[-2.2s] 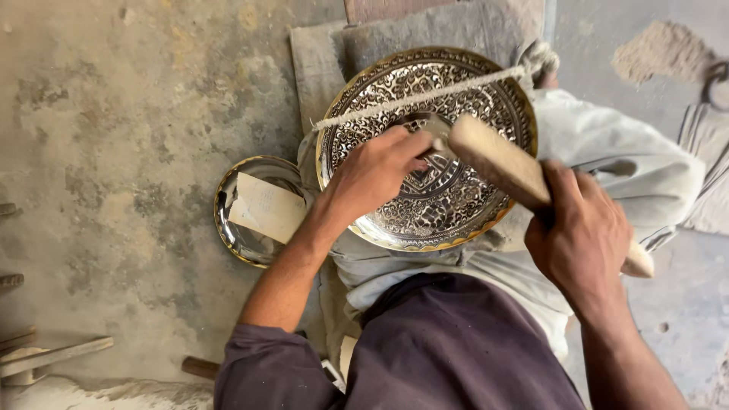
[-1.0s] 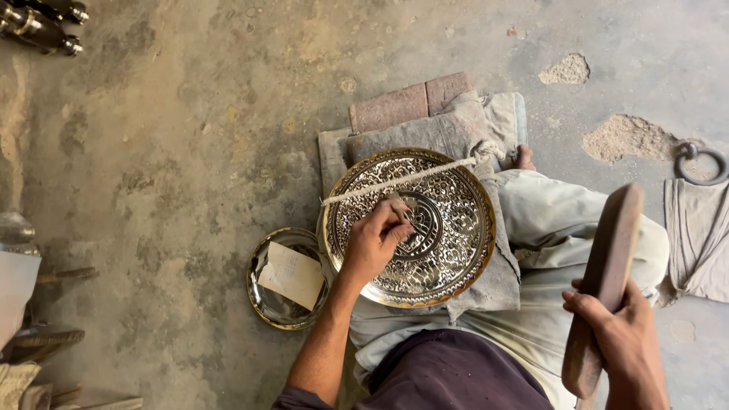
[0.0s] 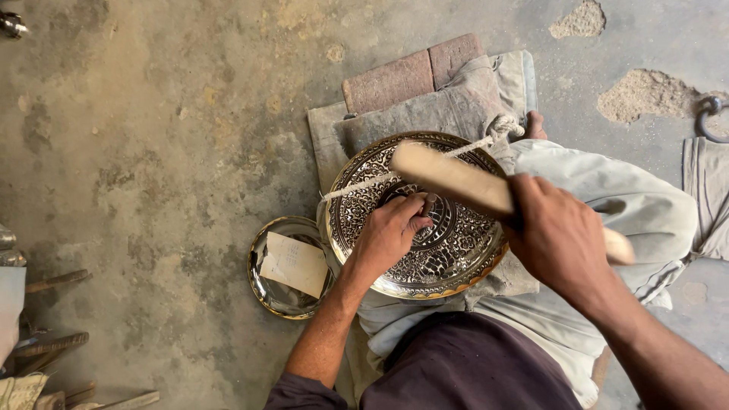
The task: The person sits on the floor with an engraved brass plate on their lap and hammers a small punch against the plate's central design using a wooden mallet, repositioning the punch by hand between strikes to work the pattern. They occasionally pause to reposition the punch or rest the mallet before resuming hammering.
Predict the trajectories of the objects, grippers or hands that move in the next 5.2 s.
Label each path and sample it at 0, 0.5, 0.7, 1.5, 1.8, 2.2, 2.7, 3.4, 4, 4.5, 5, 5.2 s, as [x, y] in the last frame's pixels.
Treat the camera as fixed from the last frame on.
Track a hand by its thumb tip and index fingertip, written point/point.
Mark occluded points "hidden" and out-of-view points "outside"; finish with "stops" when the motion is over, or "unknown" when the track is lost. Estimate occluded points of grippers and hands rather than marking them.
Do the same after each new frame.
wooden mallet stick: [510, 202] [507, 202] [495, 184] [494, 184] [474, 175] [465, 170] [458, 160] [443, 153] [430, 154] [419, 158] [520, 170] [542, 171]
small engraving punch: [426, 206] [422, 210] [422, 203] [416, 202] [414, 200] [412, 195] [409, 196] [400, 193] [392, 196] [383, 194] [405, 186] [409, 187]
left hand: [429, 220]/[427, 199] [429, 221]/[426, 201] [430, 218]/[424, 201] [429, 211]/[421, 194] [424, 210]/[416, 195] [422, 207]/[415, 192] [420, 205]/[412, 192] [412, 200]/[402, 194] [405, 201]/[394, 198] [397, 198]/[388, 196] [413, 196]/[408, 179] [420, 196]/[415, 180]
right hand: [501, 216]/[517, 195] [497, 211]/[511, 185] [493, 202]/[505, 173] [488, 194]/[492, 162] [483, 197]/[479, 157] [475, 183]/[470, 153] [466, 178]/[467, 146] [455, 173]/[450, 137] [450, 180]/[434, 141] [442, 171]/[422, 137] [514, 198]/[522, 143] [535, 189]/[530, 135]

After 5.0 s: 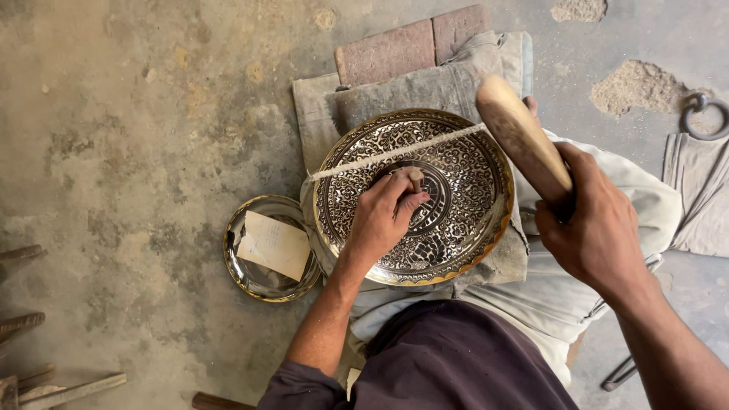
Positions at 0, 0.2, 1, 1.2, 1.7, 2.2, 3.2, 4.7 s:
wooden mallet stick: [550, 177] [575, 180] [568, 178] [560, 174] [582, 188] [567, 173] [579, 180] [582, 169]
small engraving punch: [416, 183] [420, 184] [430, 186] [431, 186] [434, 185] stops
left hand: [424, 195]/[419, 176] [431, 195]/[426, 177] [439, 197]/[434, 175] stops
right hand: [540, 207]/[557, 147] [563, 198]/[567, 140] [563, 195]/[555, 131] [560, 195]/[553, 133] [565, 198]/[541, 146] [566, 201]/[555, 144] [559, 185]/[548, 142] [563, 195]/[574, 142]

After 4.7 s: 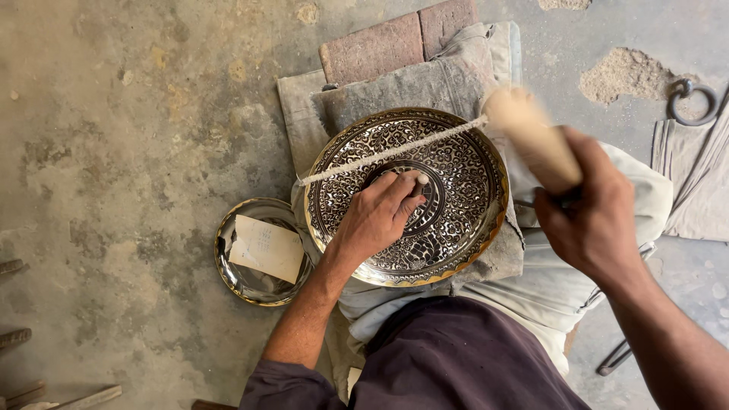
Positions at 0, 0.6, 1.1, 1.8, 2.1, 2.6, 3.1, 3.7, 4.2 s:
wooden mallet stick: [555, 165] [563, 207] [538, 216] [582, 157] [553, 163] [549, 176] [536, 189] [538, 229] [520, 221]
right hand: [539, 191]/[546, 139] [530, 212]/[535, 158] [532, 229]/[529, 180] [520, 198]/[544, 182] [512, 198]/[536, 181] [517, 200]/[541, 178] [512, 207]/[535, 175] [513, 232]/[528, 179] [504, 239]/[520, 177]

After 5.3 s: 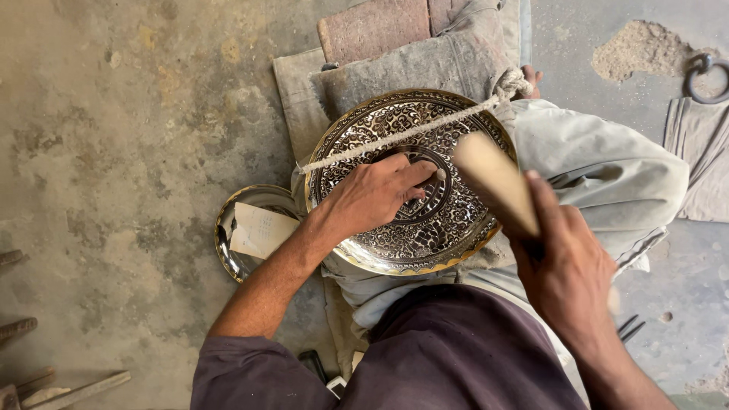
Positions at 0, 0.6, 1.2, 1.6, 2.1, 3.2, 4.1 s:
wooden mallet stick: [533, 223] [533, 221] [540, 227] [630, 256] [642, 284] [722, 191] [605, 145]
small engraving punch: [434, 178] [439, 179] [437, 183] [314, 250] [368, 295] [415, 186] [419, 184]
left hand: [424, 194]/[432, 168] [424, 195]/[433, 173] [428, 194]/[436, 176] [334, 246]/[320, 236] [377, 301]/[368, 280] [432, 193]/[423, 177] [429, 192]/[417, 175]
right hand: [503, 235]/[533, 175] [509, 235]/[543, 182] [518, 241]/[542, 194] [598, 241]/[616, 238] [610, 271]/[636, 261] [669, 224]/[706, 176] [579, 152]/[542, 111]

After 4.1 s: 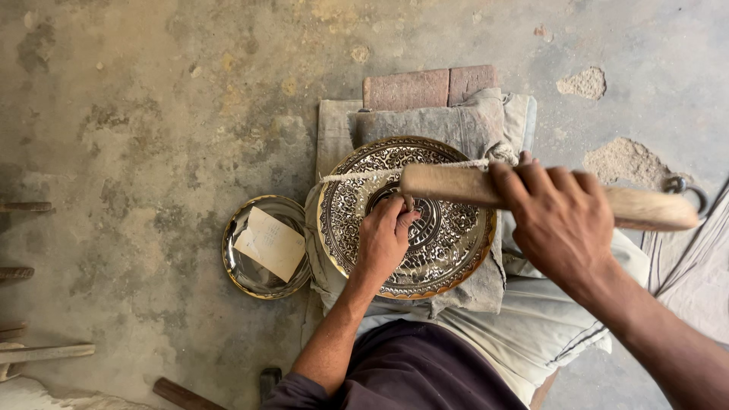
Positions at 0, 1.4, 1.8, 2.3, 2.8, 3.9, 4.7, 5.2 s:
wooden mallet stick: [547, 196] [513, 175] [527, 187] [517, 193] [533, 189] [527, 205] [538, 217] [493, 183]
small engraving punch: [409, 204] [407, 199] [407, 199] [407, 199] [398, 201] [399, 198] [400, 200] [397, 194]
right hand: [529, 199]/[505, 162] [514, 201]/[507, 149] [519, 198]/[498, 152] [522, 198]/[504, 157] [531, 188]/[497, 146] [490, 195]/[480, 151] [500, 218]/[485, 171] [501, 201]/[489, 147]

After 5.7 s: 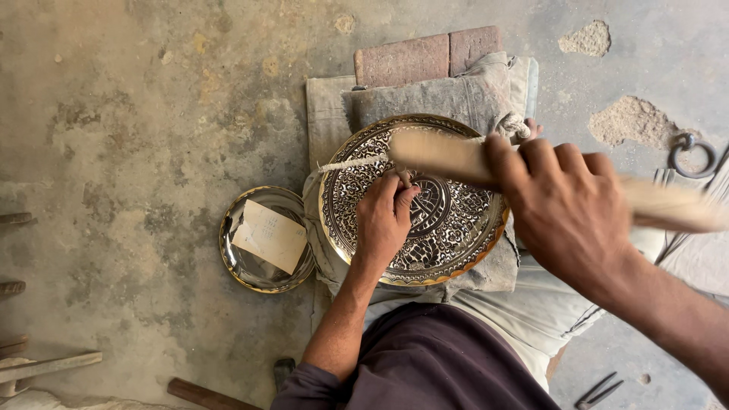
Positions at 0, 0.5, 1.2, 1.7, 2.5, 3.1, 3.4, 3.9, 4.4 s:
wooden mallet stick: [556, 181] [542, 172] [531, 188] [486, 119] [475, 119] [493, 150] [479, 140] [486, 141] [486, 149]
left hand: [417, 186]/[407, 181] [415, 183]/[405, 179] [408, 181]/[401, 175] [410, 181]/[403, 177] [411, 179]/[404, 171] [414, 181]/[405, 170] [414, 183]/[410, 165] stops
right hand: [516, 171]/[505, 125] [514, 177]/[493, 127] [522, 186]/[505, 142] [482, 160]/[506, 120] [486, 155]/[487, 125] [497, 164]/[485, 131] [495, 170]/[491, 121] [493, 174]/[491, 136] [497, 180]/[505, 137]

